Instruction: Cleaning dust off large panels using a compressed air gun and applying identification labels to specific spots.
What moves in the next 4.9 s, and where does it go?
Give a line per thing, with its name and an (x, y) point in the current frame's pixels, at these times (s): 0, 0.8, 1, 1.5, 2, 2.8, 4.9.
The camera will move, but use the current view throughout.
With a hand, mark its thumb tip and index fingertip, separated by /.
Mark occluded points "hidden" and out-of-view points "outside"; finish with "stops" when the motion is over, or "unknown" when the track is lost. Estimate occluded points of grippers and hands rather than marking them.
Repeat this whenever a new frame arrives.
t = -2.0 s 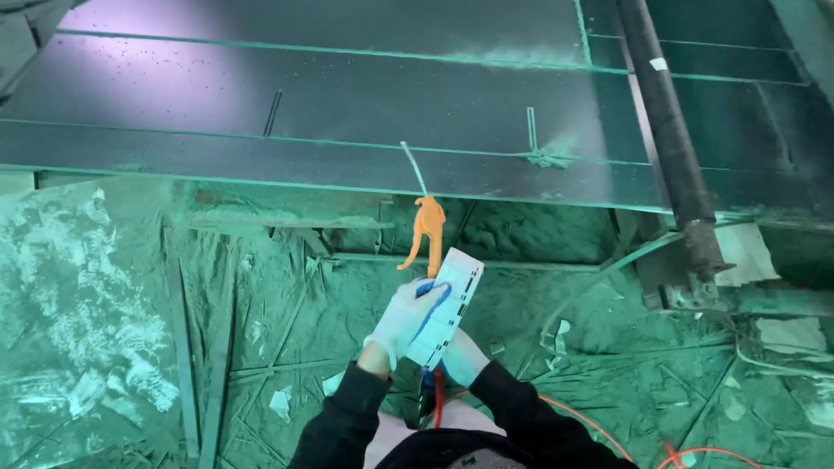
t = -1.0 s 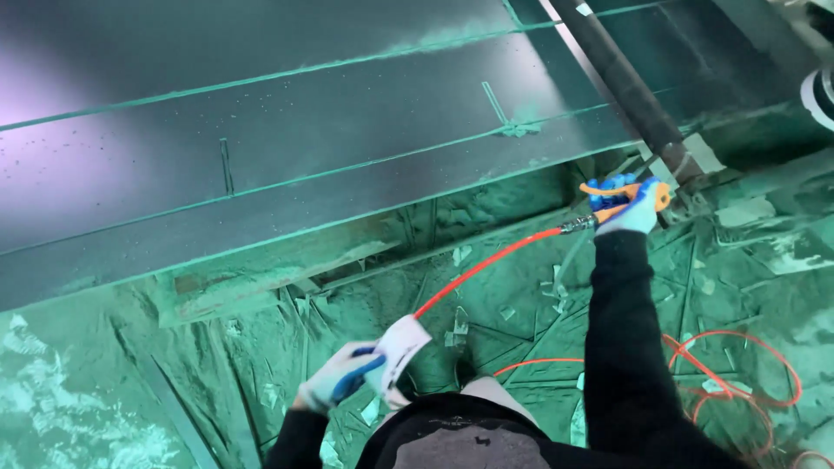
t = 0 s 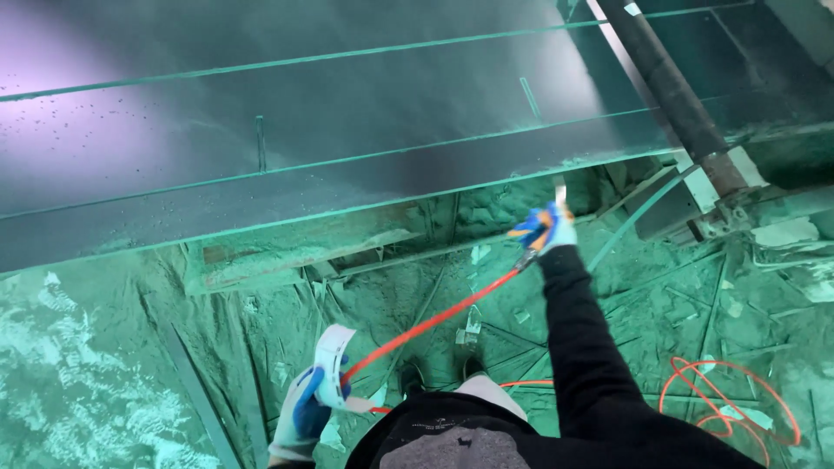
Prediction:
orange air blow gun with hose: (543, 228) (449, 243) (412, 252) (448, 209) (356, 228) (296, 180) (508, 100)
strip of white labels: (334, 365) (310, 410) (304, 433) (319, 427) (314, 462) (281, 461) (401, 275)
left hand: (321, 367)/(343, 360) (297, 416)/(322, 413) (291, 441)/(319, 430) (303, 438)/(319, 415) outside/(308, 465) (334, 467)/outside (394, 275)/(396, 281)
right hand: (549, 200)/(546, 212) (437, 217)/(430, 233) (392, 231)/(389, 250) (446, 186)/(436, 198) (336, 206)/(335, 226) (276, 163)/(278, 175) (502, 79)/(513, 92)

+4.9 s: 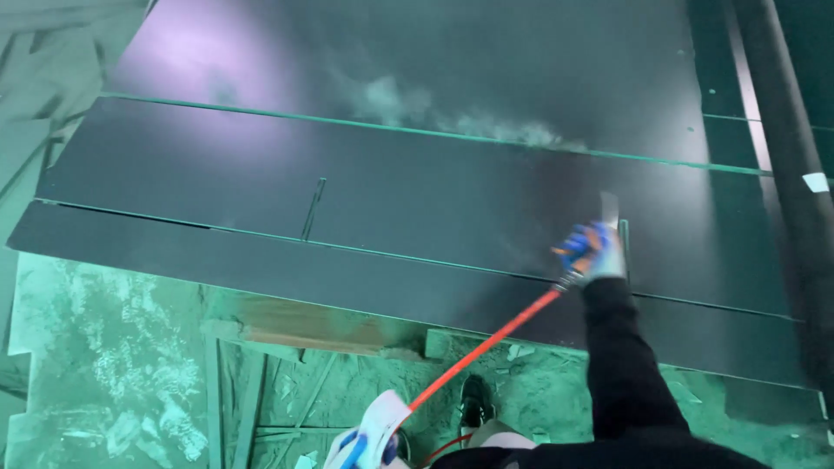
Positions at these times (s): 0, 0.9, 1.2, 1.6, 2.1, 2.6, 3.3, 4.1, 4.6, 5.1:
orange air blow gun with hose: (589, 248) (579, 247) (612, 223) (677, 238) outside outside outside (440, 395) (554, 339) (462, 305)
strip of white labels: (379, 425) (412, 403) (431, 387) (458, 365) (540, 385) (540, 399) (443, 436) outside outside outside
left hand: (371, 425)/(373, 429) (395, 408)/(399, 398) unknown
right hand: (591, 221)/(599, 240) (581, 220)/(590, 235) (618, 198)/(607, 202) (692, 213)/(684, 224) outside outside (781, 434)/(753, 451) (424, 363)/(423, 370) (585, 322)/(565, 328) (461, 273)/(449, 279)

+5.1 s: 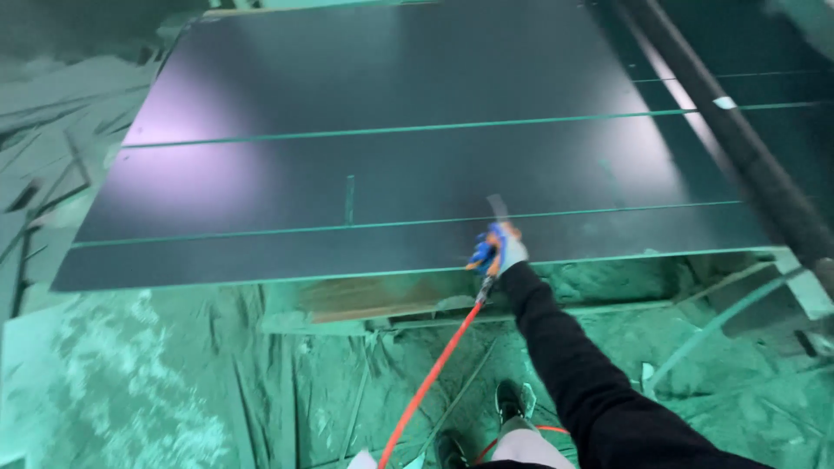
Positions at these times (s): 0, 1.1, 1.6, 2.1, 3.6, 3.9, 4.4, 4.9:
orange air blow gun with hose: (494, 253) outside hidden hidden hidden hidden hidden hidden
strip of white labels: (362, 461) (578, 416) (800, 384) outside (697, 138) (700, 154) (658, 153) (634, 123)
left hand: (349, 468)/(351, 444) (569, 406)/(570, 410) (786, 387)/(786, 392) outside (699, 148)/(692, 149) (716, 188)/(700, 190) (659, 203)/(648, 192) (649, 119)/(640, 140)
right hand: (488, 225)/(477, 235) outside unknown

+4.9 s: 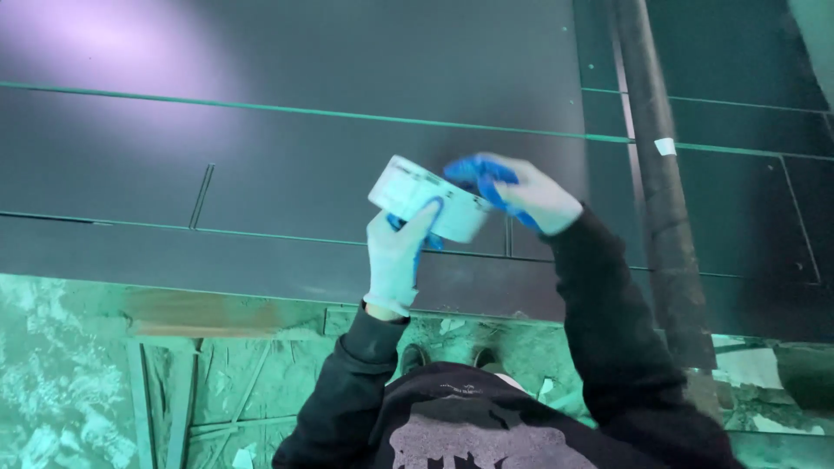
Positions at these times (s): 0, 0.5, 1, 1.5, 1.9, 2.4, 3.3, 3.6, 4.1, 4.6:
strip of white labels: (427, 201) (401, 202) (451, 229) (327, 229) (254, 307) (230, 324) (233, 291) (313, 260) (396, 252) (431, 266)
left hand: (445, 200)/(432, 222) (345, 189)/(333, 175) (441, 230)/(450, 194) (315, 237)/(312, 225) (241, 317)/(241, 313) (217, 347)/(220, 337) (223, 308)/(223, 300) (299, 266)/(299, 257) (380, 250)/(385, 243) (413, 260)/(421, 256)
right hand: (473, 187)/(456, 171) (465, 206)/(465, 189) (481, 215)/(481, 202) (548, 254)/(577, 243) (340, 303)/(363, 268) (443, 273)/(466, 243) (309, 376)/(296, 345) (460, 283)/(481, 279) (395, 318)/(395, 301) (474, 232)/(462, 232)

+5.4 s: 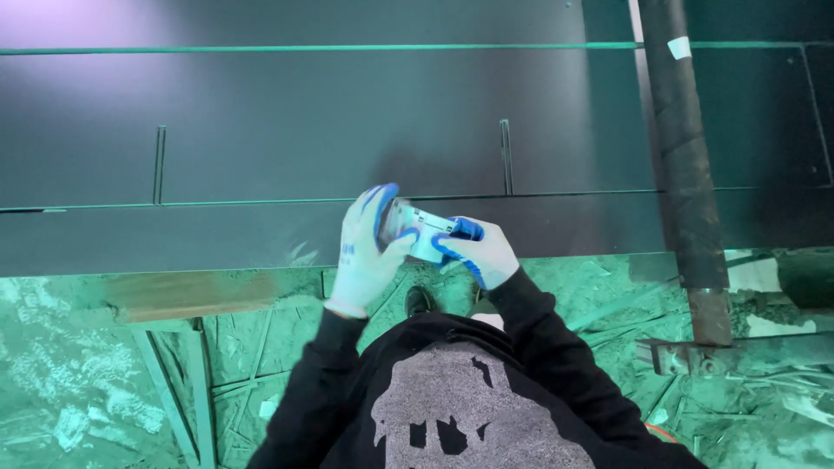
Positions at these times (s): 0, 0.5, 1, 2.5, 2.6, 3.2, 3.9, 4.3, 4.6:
strip of white labels: (422, 232) (423, 221) (416, 268) (339, 289) (336, 290) (364, 266) (385, 234) (385, 236) (396, 217)
left hand: (420, 238)/(396, 187) (418, 230)/(407, 207) (407, 228)/(410, 237) (335, 267)/(330, 276) (334, 268)/(328, 278) (347, 251)/(340, 235) (373, 220)/(374, 229) (365, 222)/(368, 223) (376, 219)/(388, 205)
right hand: (432, 244)/(435, 228) (416, 228)/(423, 216) (422, 232)/(423, 211) (443, 234)/(442, 220) (444, 235)/(444, 220) (433, 279)/(438, 231) (435, 217)/(433, 172) (420, 221)/(439, 171) (410, 234)/(423, 202)

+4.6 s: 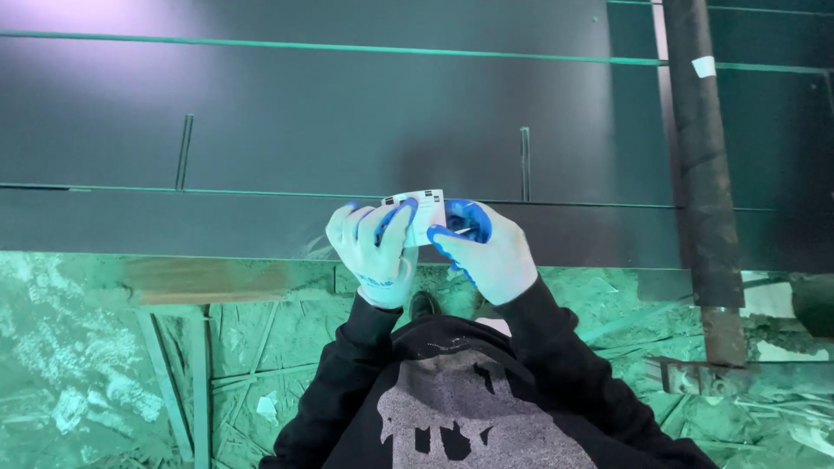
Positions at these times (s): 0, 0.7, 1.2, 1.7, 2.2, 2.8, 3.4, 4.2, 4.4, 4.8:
strip of white labels: (418, 218) (468, 211) (463, 224) (456, 235) (484, 212) (589, 140) (503, 142) (467, 217) (491, 194) (528, 142)
white label sticker: hidden hidden hidden hidden hidden hidden (698, 60) (629, 30) (648, 25) (674, 19)
left hand: (400, 218)/(413, 205) (474, 236)/(450, 172) (464, 238)/(461, 200) (461, 227)/(462, 211) (496, 206)/(496, 204) (585, 131)/(569, 127) (499, 136)/(492, 142) (464, 199)/(456, 201) (483, 179)/(483, 185) (523, 132)/(519, 135)
right hand: (431, 235)/(445, 205) (490, 208)/(489, 191) (483, 222)/(489, 207) (480, 227)/(478, 220) (505, 206)/(510, 189) (614, 138)/(624, 126) (704, 58)/(708, 55) (634, 29)/outside (616, 31)/(635, 19) (677, 31)/(676, 57)

